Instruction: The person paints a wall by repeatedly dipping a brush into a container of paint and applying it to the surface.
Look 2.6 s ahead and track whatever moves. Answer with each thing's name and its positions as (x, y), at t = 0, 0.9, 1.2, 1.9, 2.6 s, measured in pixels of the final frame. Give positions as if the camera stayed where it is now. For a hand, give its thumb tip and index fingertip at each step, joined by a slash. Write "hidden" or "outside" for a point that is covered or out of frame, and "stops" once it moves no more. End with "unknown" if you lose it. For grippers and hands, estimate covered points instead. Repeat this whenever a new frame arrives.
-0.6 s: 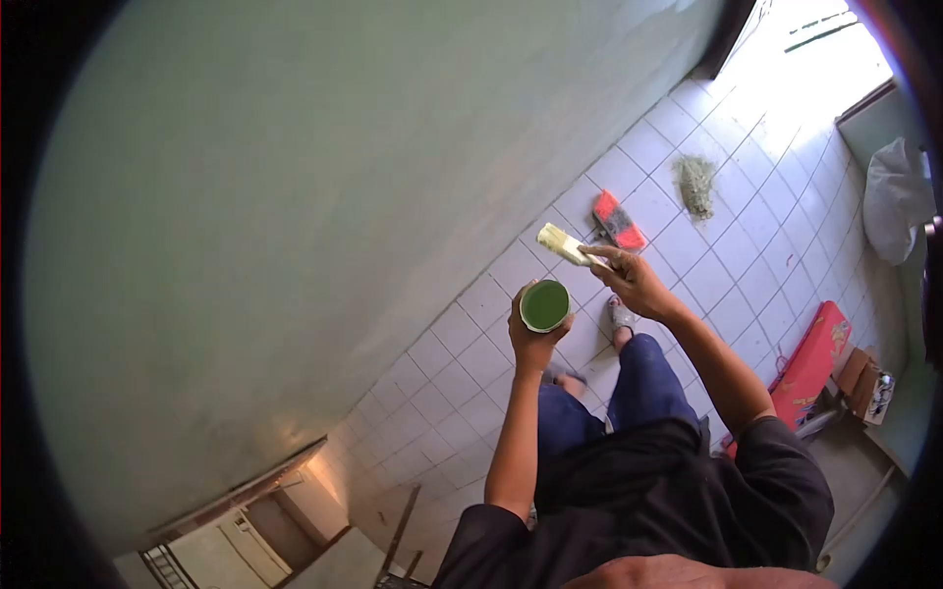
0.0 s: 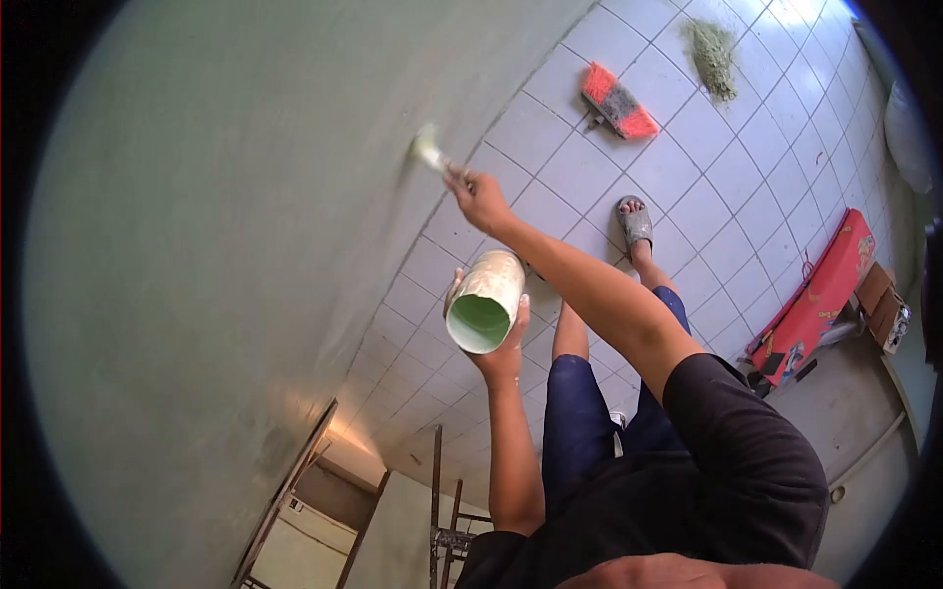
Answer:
paintbrush with pale bristles: (441, 163) (404, 228) (509, 57) (520, 31) (471, 58)
white cylindrical container of green paint: (485, 303) (476, 346) (481, 343) (493, 343) (506, 349)
left hand: (529, 299)/(461, 278) (514, 343)/(452, 325) (520, 345)/(455, 324) (535, 346)/(463, 320) (549, 353)/(478, 324)
right hand: (454, 170)/(453, 155) (427, 224)/(420, 217) (518, 74)/(511, 71) (532, 47)/(525, 39) (492, 67)/(489, 51)

